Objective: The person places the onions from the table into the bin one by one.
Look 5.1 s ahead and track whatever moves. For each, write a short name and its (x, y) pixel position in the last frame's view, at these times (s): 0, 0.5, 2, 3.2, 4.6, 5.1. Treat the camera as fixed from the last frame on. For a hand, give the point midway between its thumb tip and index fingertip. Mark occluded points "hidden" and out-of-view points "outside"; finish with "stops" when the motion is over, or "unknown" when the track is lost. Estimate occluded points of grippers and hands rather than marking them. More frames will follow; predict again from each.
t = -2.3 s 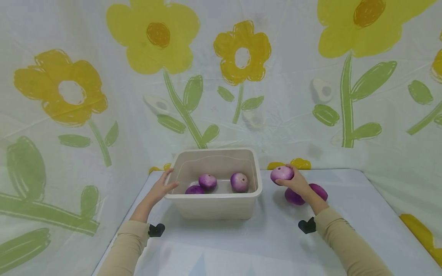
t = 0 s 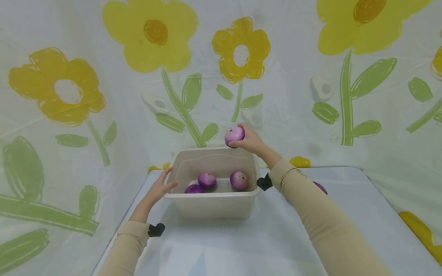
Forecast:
pale purple onion: (235, 137) (221, 152) (219, 181) stops
purple onion: (294, 194) (294, 194) (294, 194) (293, 195) (295, 171) (288, 156)
right hand: (233, 134) (221, 141) (283, 177) (292, 197) (293, 171) (286, 156)

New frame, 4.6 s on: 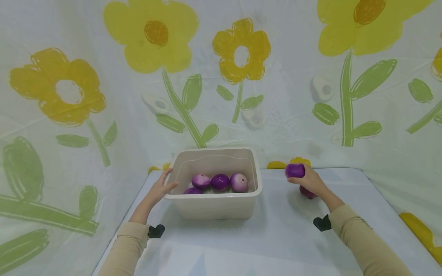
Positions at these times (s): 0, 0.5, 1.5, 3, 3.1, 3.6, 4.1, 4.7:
purple onion: (295, 172) (288, 156) (261, 142) (231, 187) stops
right hand: (293, 172) (286, 157) (259, 145) (230, 150) (236, 149) (273, 153) (301, 171) (309, 186)

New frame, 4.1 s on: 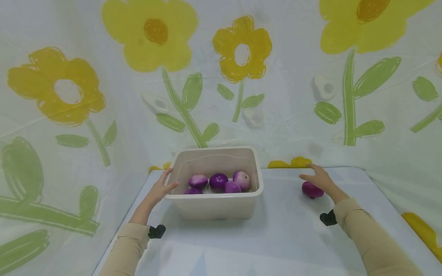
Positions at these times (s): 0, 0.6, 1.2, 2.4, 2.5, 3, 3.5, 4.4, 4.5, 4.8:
dark magenta onion: (312, 189) (312, 188) (313, 186) (313, 160) (313, 158) (308, 148) (295, 137) (267, 135) (262, 135) (252, 138)
right hand: (302, 171) (311, 186) (311, 185) (310, 158) (310, 156) (304, 146) (291, 136) (263, 134) (258, 134) (247, 137)

